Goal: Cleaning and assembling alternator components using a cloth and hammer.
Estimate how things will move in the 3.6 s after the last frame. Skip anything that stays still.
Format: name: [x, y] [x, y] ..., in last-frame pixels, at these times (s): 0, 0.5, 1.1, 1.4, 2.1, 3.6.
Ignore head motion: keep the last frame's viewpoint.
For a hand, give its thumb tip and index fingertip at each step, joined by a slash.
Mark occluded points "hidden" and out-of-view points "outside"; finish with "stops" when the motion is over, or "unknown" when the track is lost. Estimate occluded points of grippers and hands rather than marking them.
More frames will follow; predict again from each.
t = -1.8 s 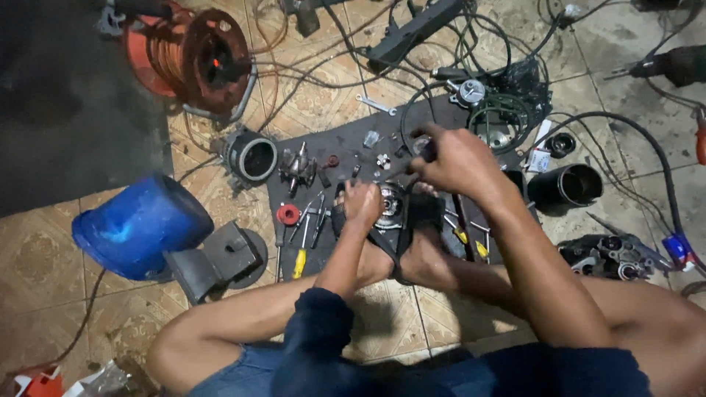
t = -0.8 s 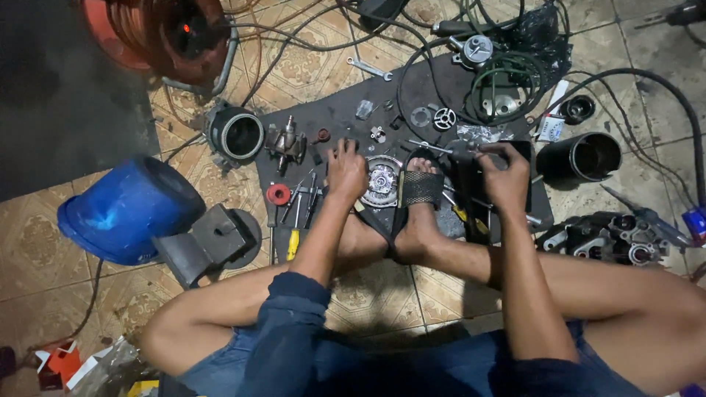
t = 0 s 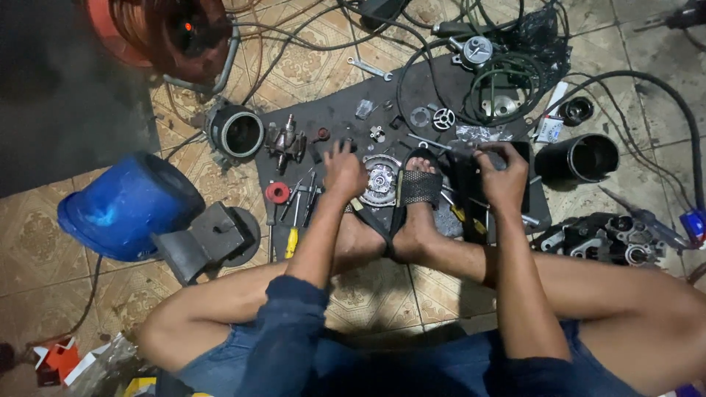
black-handled impact screwdriver: [463, 153] [469, 150] [430, 166] [431, 165] [430, 165] [402, 165]
left hand: [363, 173]/[358, 167] [384, 151]/[381, 146] [366, 188]/[378, 177] [362, 188]/[374, 172] [362, 187]/[371, 175] [393, 180]/[398, 160]
right hand: [477, 155]/[480, 149] [475, 151]/[486, 144] [424, 163]/[439, 152] [423, 165]/[436, 153] [421, 165]/[436, 155] [391, 166]/[416, 154]

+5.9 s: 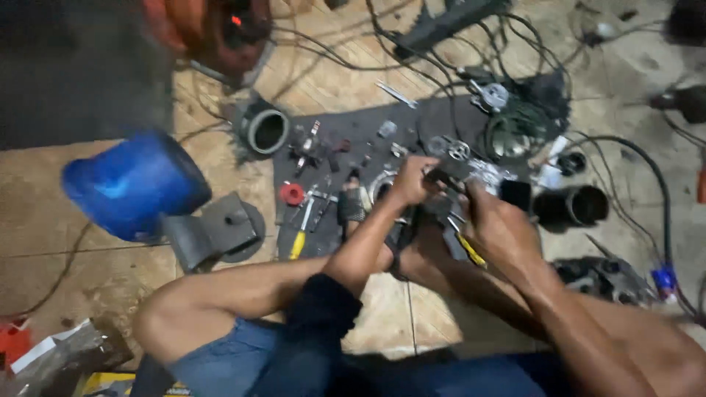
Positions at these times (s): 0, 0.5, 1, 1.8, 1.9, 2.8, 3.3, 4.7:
black-handled impact screwdriver: [425, 176] [417, 168] [415, 172] [415, 168] [411, 162] [411, 155] [404, 159] [402, 162]
dark metal hammer: [461, 190] [451, 183] [446, 186] [519, 146] [514, 151] [466, 231] stops
left hand: [438, 186]/[433, 180] [441, 179]/[426, 179] [440, 182]/[427, 177] [439, 168]/[422, 176] [435, 162]/[422, 170] [420, 172]/[416, 153] [388, 187]/[390, 171] [401, 182]/[394, 173]
right hand: [461, 206]/[465, 187] [450, 210]/[452, 176] [449, 196]/[456, 193] [510, 159]/[503, 157] [500, 162]/[496, 161] [410, 152]/[427, 152] [410, 171]/[410, 134] [405, 172]/[405, 149]

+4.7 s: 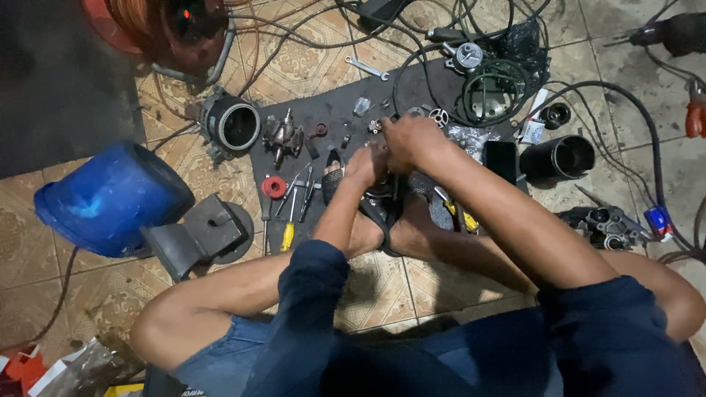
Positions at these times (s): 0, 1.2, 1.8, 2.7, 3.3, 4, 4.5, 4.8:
black-handled impact screwdriver: [390, 143] [390, 145] [389, 143] [387, 145] [412, 141] [434, 138] [466, 161] [426, 170]
left hand: [392, 164]/[385, 155] [393, 158]/[391, 153] [389, 159]/[382, 151] [393, 166]/[385, 159] [382, 172]/[375, 167] stops
right hand: [393, 154]/[391, 130] [393, 148]/[399, 144] [388, 131]/[398, 142] [390, 149]/[391, 136] [417, 142]/[429, 134] [446, 140]/[446, 114] [483, 171]/[480, 165] [445, 179]/[439, 176]

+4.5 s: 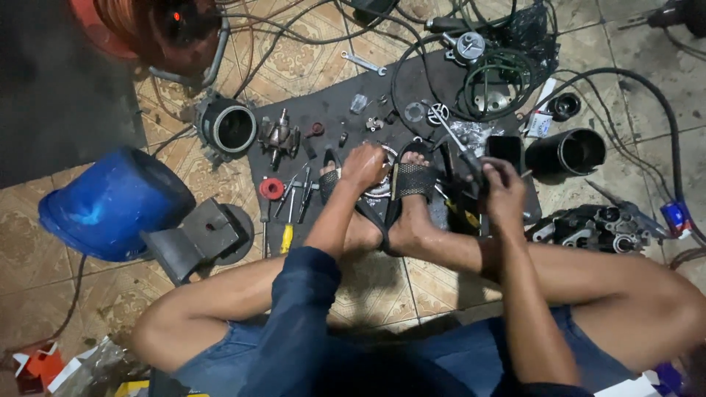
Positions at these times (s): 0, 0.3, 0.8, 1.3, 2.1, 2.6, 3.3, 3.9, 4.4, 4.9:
black-handled impact screwdriver: [468, 158] [427, 167] [436, 162] [431, 164] [384, 162] [374, 159] [359, 163] stops
left hand: [382, 168]/[374, 164] [385, 169]/[376, 165] [388, 149]/[377, 153] [379, 146]/[373, 137] [363, 177]/[368, 171] [352, 182]/[360, 174] [350, 180]/[354, 174] [360, 174]/[349, 156] [378, 180]/[354, 145] [362, 183]/[359, 178]
right hand: [486, 168]/[483, 161] [447, 177]/[441, 173] [453, 174]/[450, 169] [441, 176]/[445, 171] [371, 169]/[385, 160] [362, 168]/[374, 162] [353, 165]/[370, 155] [338, 155]/[341, 118] [338, 152]/[335, 118] [352, 181]/[348, 143]

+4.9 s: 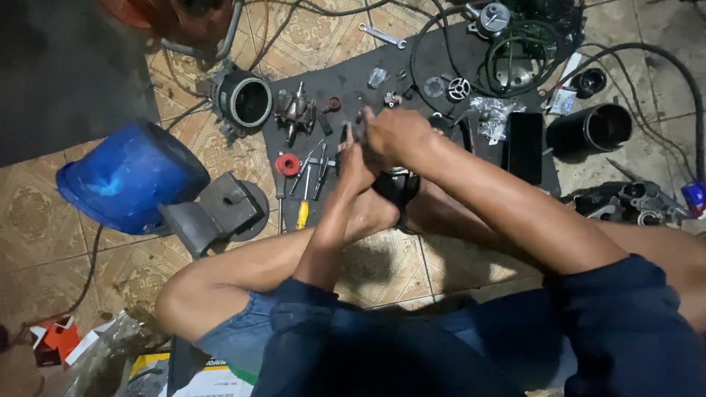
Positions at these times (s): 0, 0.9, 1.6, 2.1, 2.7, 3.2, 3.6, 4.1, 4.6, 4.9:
left hand: [379, 159]/[377, 153] [388, 157]/[385, 149] [389, 155]/[386, 151] [384, 154]/[383, 159] [390, 149]/[385, 161] [390, 151]/[390, 146] [387, 153]/[389, 148] [387, 153]/[385, 153] [384, 155]/[384, 151] [386, 149]/[382, 133]
right hand: [373, 152]/[368, 115] [384, 154]/[388, 130] [385, 155]/[378, 122] [387, 149]/[384, 121] [385, 130]/[391, 115] [390, 146]/[383, 111] [385, 140]/[397, 121] [391, 148]/[388, 115] [385, 141]/[392, 125] [393, 142]/[391, 118]

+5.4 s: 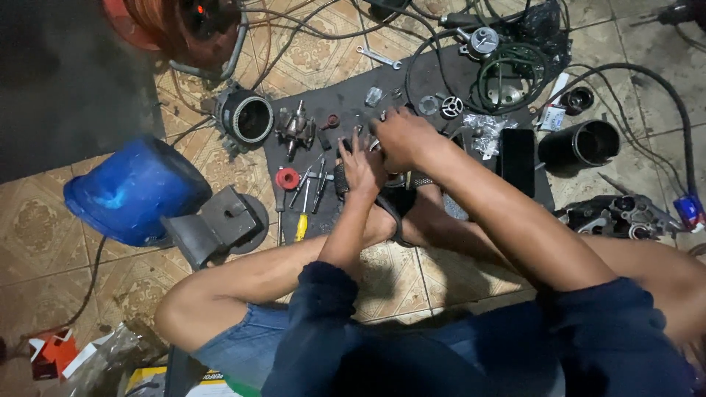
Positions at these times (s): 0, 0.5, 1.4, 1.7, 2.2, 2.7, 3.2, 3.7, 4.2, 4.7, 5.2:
black-handled impact screwdriver: [384, 146] [383, 147] [493, 146] [501, 155] [497, 150] [505, 153] [570, 174] [448, 159] [387, 151] [358, 135] [314, 166]
left hand: [382, 160]/[382, 155] [385, 162]/[377, 144] [390, 143]/[384, 139] [392, 130]/[392, 121] [390, 164]/[397, 156] [383, 166]/[395, 144] [350, 199]/[392, 156] [308, 207]/[324, 150] [310, 178]/[299, 134] [347, 143]/[333, 105] [306, 170]/[280, 140]
right hand: [378, 156]/[383, 134] [384, 153]/[384, 144] [504, 156]/[508, 139] [520, 168]/[521, 153] [511, 158]/[517, 145] [522, 162]/[528, 148] [616, 204]/[633, 167] unknown

